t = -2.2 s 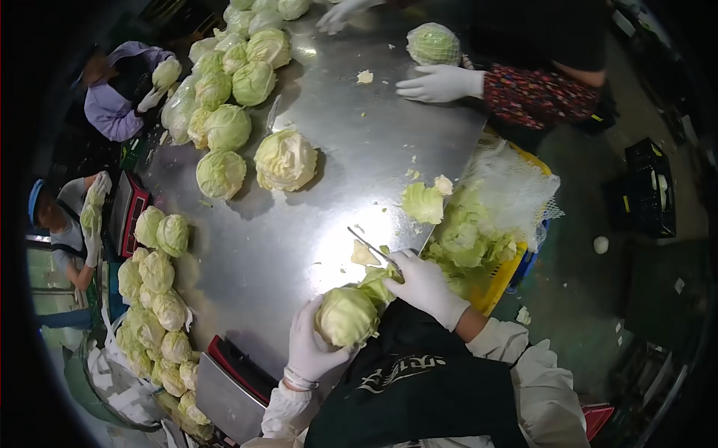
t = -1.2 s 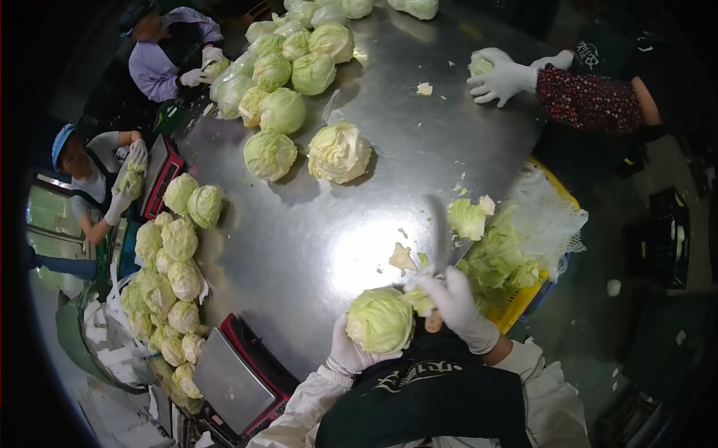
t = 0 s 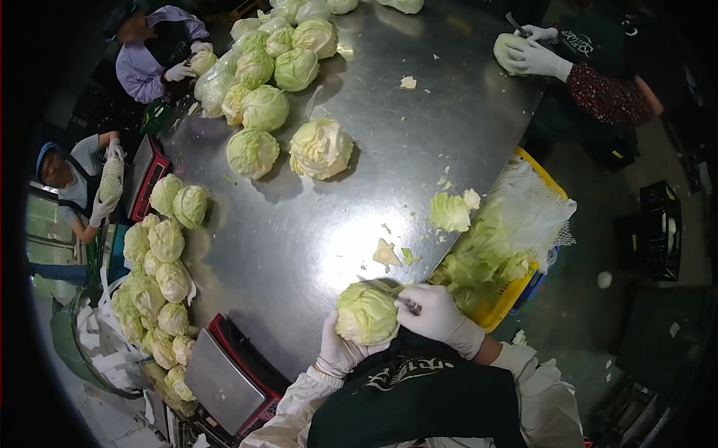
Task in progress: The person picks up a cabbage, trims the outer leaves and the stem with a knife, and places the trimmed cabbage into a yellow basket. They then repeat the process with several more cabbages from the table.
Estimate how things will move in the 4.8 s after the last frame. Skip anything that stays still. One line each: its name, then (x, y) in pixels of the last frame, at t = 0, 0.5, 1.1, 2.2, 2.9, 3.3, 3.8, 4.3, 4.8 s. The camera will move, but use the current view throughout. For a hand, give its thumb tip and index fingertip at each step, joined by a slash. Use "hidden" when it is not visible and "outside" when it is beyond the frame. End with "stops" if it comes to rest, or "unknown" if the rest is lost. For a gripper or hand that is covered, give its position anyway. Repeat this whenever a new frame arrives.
curved knife: (393, 296) (395, 285) (390, 320) (432, 293) (398, 268) (394, 266) (401, 251) (382, 256) (388, 282)
light green cabbage: (367, 312) (361, 311) (143, 335) hidden hidden hidden hidden hidden hidden
pale yellowish cabbage: (321, 149) (321, 149) (321, 149) (326, 155) (364, 268) (375, 264) (358, 271) (369, 280) (350, 304)
left hand: (334, 305)/(374, 300) (317, 301)/(367, 293) (133, 335)/(141, 331) (310, 167)/(346, 127) (382, 286)/(354, 234) (390, 286)/(368, 230) (377, 288)/(346, 240) (387, 307)/(346, 257) (356, 339)/(317, 285)
right hand: (406, 302)/(410, 299) (412, 301)/(414, 296) (385, 335)/(383, 321) (437, 326)/(439, 315) (420, 306)/(420, 282) (411, 304)/(417, 291) (413, 272)/(417, 272) (403, 278)/(398, 255) (398, 313)/(399, 285)

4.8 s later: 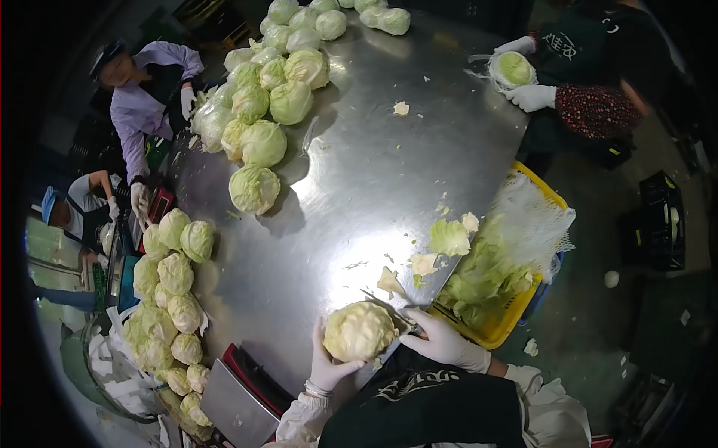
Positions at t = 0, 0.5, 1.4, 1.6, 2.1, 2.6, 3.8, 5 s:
curved knife: (393, 311) (391, 323) (376, 308) (402, 279) (380, 305) (426, 258) (382, 323) (510, 273)
pale yellowish cabbage: (359, 332) (368, 350) (371, 309) (384, 308) (369, 322) (366, 322) (380, 334) (380, 338)
left hand: (366, 365)/(327, 316) (378, 379)/(337, 335) (389, 319)/(352, 290) (401, 328)/(359, 293) (377, 342)/(341, 306) (365, 337)/(336, 305) (381, 345)/(366, 298) (394, 363)/(362, 324)
right hand: (404, 339)/(404, 313) (398, 354)/(397, 326) (404, 321)/(401, 288) (411, 290)/(411, 275) (388, 338)/(398, 293) (439, 288)/(442, 276) (415, 335)/(407, 303) (477, 296)/(481, 285)

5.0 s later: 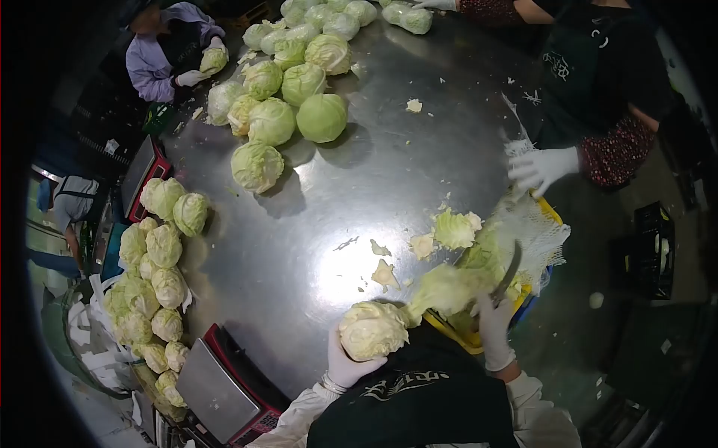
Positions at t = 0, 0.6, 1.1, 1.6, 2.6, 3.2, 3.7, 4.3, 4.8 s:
curved knife: (507, 278) (400, 319) (403, 302) (488, 249) (463, 290) (458, 260) (429, 296) (415, 317) (508, 263)
pale yellowish cabbage: (372, 330) (397, 306) (404, 303) (396, 311) (388, 304) (411, 323) (401, 329) (390, 329) (357, 322)
left hand: (386, 358)/(356, 314) (415, 331)/(370, 285) (420, 327)/(384, 285) (413, 337)/(363, 292) (403, 327)/(364, 299) (404, 354)/(408, 323) (403, 356)/(400, 324) (397, 353)/(364, 310) (324, 319)/(356, 300)
right hand: (473, 297)/(478, 287) (421, 337)/(430, 300) (431, 322)/(435, 289) (467, 271)/(480, 248) (457, 308)/(464, 294) (455, 272)/(455, 264) (423, 302)/(424, 290) (408, 342)/(417, 319) (501, 285)/(513, 268)

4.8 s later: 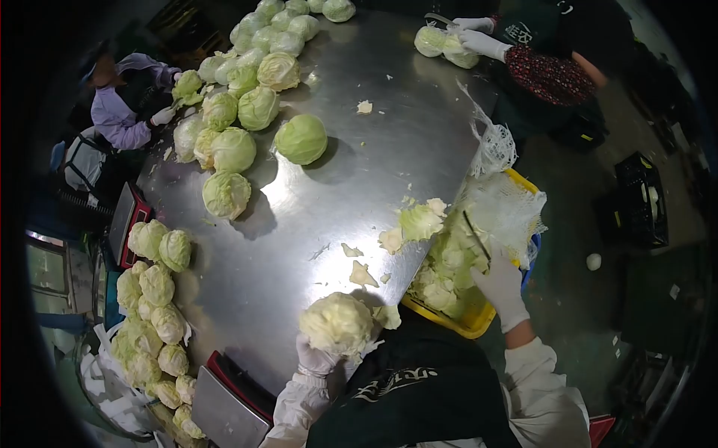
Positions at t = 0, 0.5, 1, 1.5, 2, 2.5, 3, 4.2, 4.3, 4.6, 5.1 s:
curved knife: (478, 241) (389, 302) (365, 332) (361, 325) (357, 319) (363, 323) (370, 284) (388, 283) (367, 295) (354, 292) (374, 263)
pale yellowish cabbage: (338, 324) (310, 321) (134, 371) hidden hidden hidden hidden hidden hidden hidden hidden
light green cabbage: (227, 194) (227, 194) (227, 194) (227, 194) (227, 194) (240, 224) (347, 299) (348, 307) (342, 305) (342, 304) (354, 298)
left hand: (304, 325)/(334, 303) (262, 318)/(297, 297) (129, 365)/(129, 382) (144, 395)/(144, 413) (202, 233)/(171, 200) (236, 222)/(228, 208) (349, 313)/(321, 286) (347, 321)/(320, 297) (347, 320)/(319, 301) (348, 303)/(321, 297) (373, 309)/(340, 305)
right hand: (475, 264)/(485, 245) (392, 313)/(388, 300) (367, 351)/(365, 339) (356, 356)/(359, 345) (370, 351)/(371, 338) (381, 345)/(378, 328) (387, 317)/(386, 292) (392, 301)/(391, 284) (382, 308)/(379, 284) (377, 310)/(375, 282) (377, 276)/(381, 274)

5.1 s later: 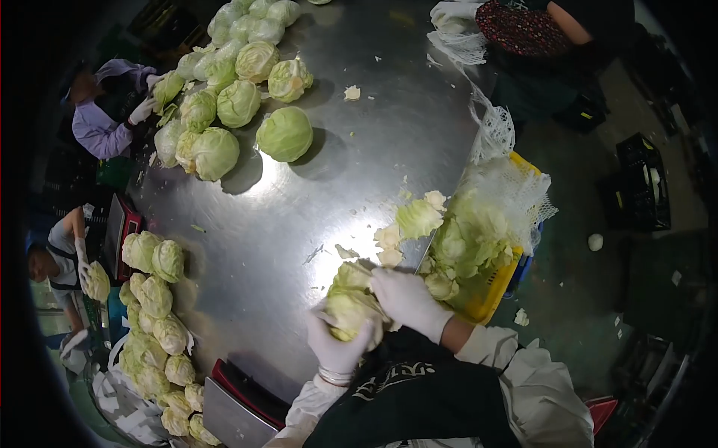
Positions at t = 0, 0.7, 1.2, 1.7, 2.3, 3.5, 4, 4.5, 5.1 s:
curved knife: (370, 270) (434, 229) (304, 332) (292, 323) (383, 238) (361, 274) (320, 317) (330, 295) (455, 233)
light green cabbage: (351, 308) (302, 341) (305, 334) (304, 330) (301, 330) (311, 327) (303, 330) (325, 333) (322, 333)
left hand: (372, 321)/(337, 319) (304, 364)/(279, 341) (334, 346)/(276, 332) (335, 338)/(283, 331) (311, 347)/(277, 336) (321, 343)/(278, 326) (320, 345)/(276, 327) (338, 357)/(295, 321) (316, 356)/(308, 323)
right hand: (374, 284)/(378, 281) (433, 250)/(456, 210) (333, 341)/(323, 308) (321, 330)/(307, 305) (371, 265)/(377, 227) (364, 297)/(363, 290) (335, 340)/(324, 309) (344, 323)/(342, 298) (452, 262)/(457, 248)

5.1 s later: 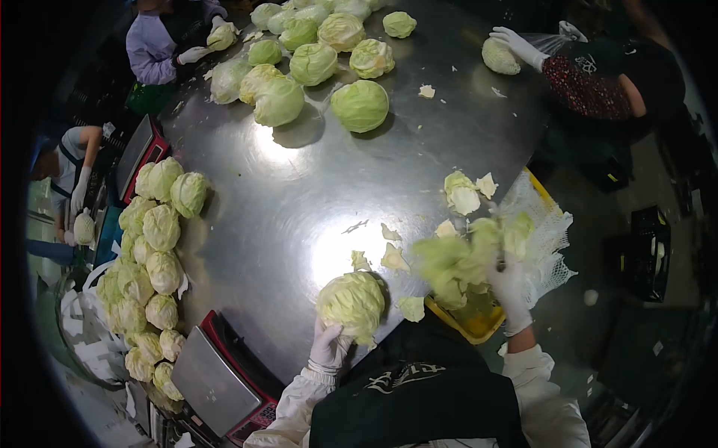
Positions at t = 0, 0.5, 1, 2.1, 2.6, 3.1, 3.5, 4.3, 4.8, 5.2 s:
curved knife: (499, 241) (401, 279) (436, 269) (402, 283) (405, 312) (402, 309) (490, 258) (404, 301) (451, 275) (399, 290)
light green cabbage: (351, 305) (372, 293) (390, 310) (395, 301) (404, 294) (410, 291) (386, 298) (390, 313) (383, 307) (383, 306)
left hand: (344, 326)/(338, 291) (385, 315)/(353, 282) (386, 338)/(378, 291) (408, 327)/(379, 275) (411, 322)/(407, 269) (413, 320)/(415, 268) (382, 329)/(381, 280) (400, 345)/(384, 297) (392, 339)/(371, 287) (388, 334)/(363, 282)
right hand: (491, 265)/(496, 254) (396, 313)/(407, 288) (431, 307)/(435, 275) (420, 306)/(415, 280) (436, 304)/(427, 286) (430, 304)/(440, 288) (469, 280)/(469, 273) (417, 331)/(405, 304) (435, 300)/(435, 294) (402, 323)/(398, 280)

